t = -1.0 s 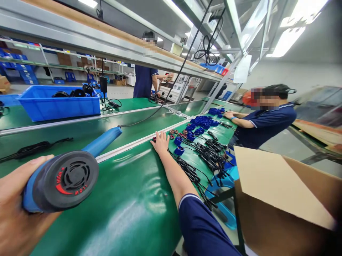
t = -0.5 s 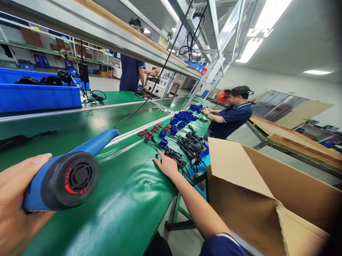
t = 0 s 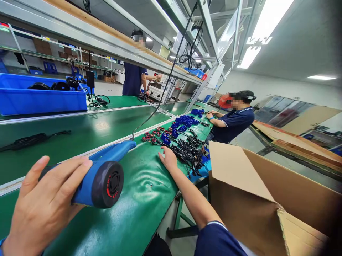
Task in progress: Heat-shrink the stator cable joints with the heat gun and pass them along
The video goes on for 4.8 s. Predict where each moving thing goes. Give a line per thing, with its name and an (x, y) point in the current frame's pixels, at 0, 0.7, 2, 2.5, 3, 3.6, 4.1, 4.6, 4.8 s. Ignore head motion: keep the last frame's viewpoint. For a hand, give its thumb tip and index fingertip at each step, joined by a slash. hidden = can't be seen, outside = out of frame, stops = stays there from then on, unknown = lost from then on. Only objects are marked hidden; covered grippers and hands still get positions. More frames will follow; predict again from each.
blue heat gun: (95, 178) (127, 157) stops
black cable with two red stators: (31, 140) (31, 140) (31, 140) (31, 140) (73, 137) (105, 179) (130, 189) (138, 181) (138, 183)
left hand: (89, 188)/(95, 167) (99, 170)/(100, 156) unknown
right hand: (158, 152)/(162, 149) (137, 158)/(132, 157) (145, 162)/(138, 148) (145, 159)/(138, 147) (150, 151)/(148, 140) (123, 169)/(111, 162) (153, 180)/(142, 175) (160, 173)/(153, 170) (160, 173)/(154, 170)

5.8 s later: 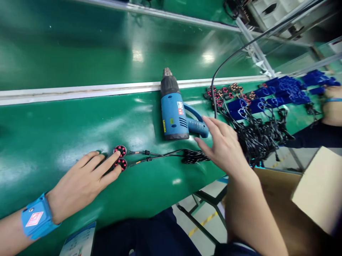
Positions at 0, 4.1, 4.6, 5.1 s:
blue heat gun: (175, 112) hidden hidden (192, 115)
black cable with two red stators: (172, 154) (167, 159) stops
left hand: (108, 174)/(119, 168) (113, 222)/(111, 228) (115, 227)/(109, 228) (109, 222)/(106, 227)

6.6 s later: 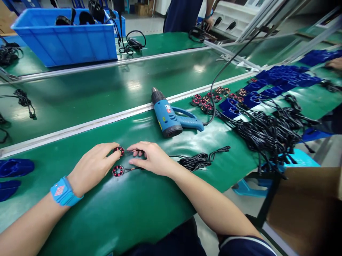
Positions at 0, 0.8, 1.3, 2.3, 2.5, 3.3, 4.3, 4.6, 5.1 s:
black cable with two red stators: (174, 160) (175, 163) (175, 163) (180, 164) (181, 164) (183, 164) (186, 164) (189, 164) (189, 165)
blue plastic housing: (17, 168) (17, 168) (17, 168) (112, 152) (108, 146) (114, 160) (117, 159) stops
left hand: (116, 158)/(120, 154) (109, 158)/(110, 146) (31, 191)/(20, 169) (119, 158)/(109, 132) (116, 153)/(115, 131) (129, 169)/(122, 137) stops
right hand: (129, 163)/(126, 152) (144, 141)/(137, 132) (129, 162)/(125, 146) (131, 148)/(129, 135) (130, 148)/(128, 136) (129, 162)/(121, 153) (124, 162)/(122, 152) (124, 165)/(123, 153) (122, 172)/(123, 152)

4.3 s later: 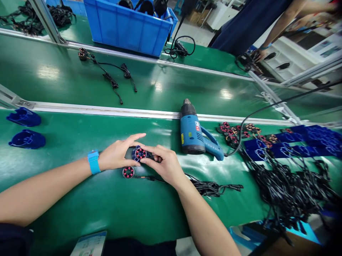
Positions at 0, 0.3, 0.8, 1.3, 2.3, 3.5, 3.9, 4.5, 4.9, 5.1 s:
black cable with two red stators: (188, 183) (190, 184) (189, 185) (188, 184) (178, 176) (178, 176) (178, 176) (185, 184) (185, 185) (182, 181)
black cable with two copper-wound stators: (107, 71) (107, 71) (107, 71) (107, 71) (135, 79) (155, 120) (125, 123) (123, 128) stops
blue plastic housing: (138, 154) (139, 156) (139, 155) (139, 154) (137, 155) hidden (143, 156) (141, 157) (144, 154) (145, 153)
left hand: (140, 165)/(144, 135) (140, 166)/(146, 136) (140, 165)/(145, 136) (137, 162)/(144, 139) (141, 150)/(140, 130) unknown
right hand: (141, 160)/(141, 149) (139, 161)/(140, 149) (135, 167)/(142, 149) (135, 165)/(137, 154) (143, 87)/(146, 87) (152, 148)/(157, 138) (159, 165)/(159, 151) (164, 156)/(162, 151) (158, 158)/(158, 155) (151, 158)/(151, 155)

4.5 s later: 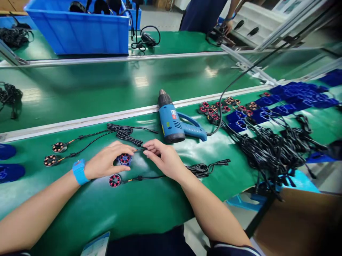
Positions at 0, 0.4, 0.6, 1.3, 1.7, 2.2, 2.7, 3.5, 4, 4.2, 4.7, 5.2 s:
black cable with two red stators: (184, 171) (184, 171) (180, 169) (182, 167) (184, 165) (180, 166) (174, 166) (171, 164) (171, 168) (171, 167) stops
blue plastic housing: (125, 159) (128, 155) (128, 154) (127, 154) (127, 155) (127, 152) (127, 152) (129, 151) (124, 155) stops
left hand: (130, 167)/(134, 155) (132, 162)/(129, 153) (133, 162)/(126, 153) (133, 160)/(126, 153) (132, 163)/(125, 151) (126, 160)/(130, 154) (126, 164)/(133, 154) (127, 161)/(133, 152) (124, 164)/(121, 145) (124, 163)/(122, 143) (98, 168)/(92, 156) (125, 162)/(122, 146)
right hand: (145, 152)/(143, 148) (141, 155)/(140, 152) (133, 158)/(133, 155) (135, 161)/(128, 157) (133, 159)/(130, 153) (132, 158)/(128, 152) (133, 160)/(136, 147) (132, 159)/(134, 149) (122, 167)/(125, 151) (120, 168)/(124, 151) (118, 174)/(121, 160) (124, 168)/(124, 167)

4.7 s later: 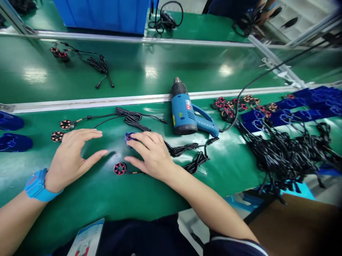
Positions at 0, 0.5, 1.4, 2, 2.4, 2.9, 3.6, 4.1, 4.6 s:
black cable with two red stators: (174, 158) (173, 157) (159, 161) (160, 157) stops
black cable with two red stators: (87, 60) (87, 60) (87, 60) (87, 60) (111, 48) (124, 54) (124, 55) (110, 102) (113, 108)
blue plastic housing: (15, 143) (15, 143) (15, 143) (15, 143) (15, 143) (15, 143) (15, 143) (15, 143) (9, 156)
left hand: (105, 150)/(100, 137) (132, 148)/(130, 131) (132, 154)/(131, 129) (127, 141)/(123, 133) (105, 72)/(102, 65) (111, 59)/(109, 57) unknown
right hand: (125, 158)/(129, 144) (131, 153)/(131, 152) (158, 136)/(160, 135) (129, 86)/(130, 74) (130, 73)/(135, 66) (142, 73)/(143, 67) (142, 75)/(140, 68) (144, 115)/(141, 111) (127, 180)/(122, 164)

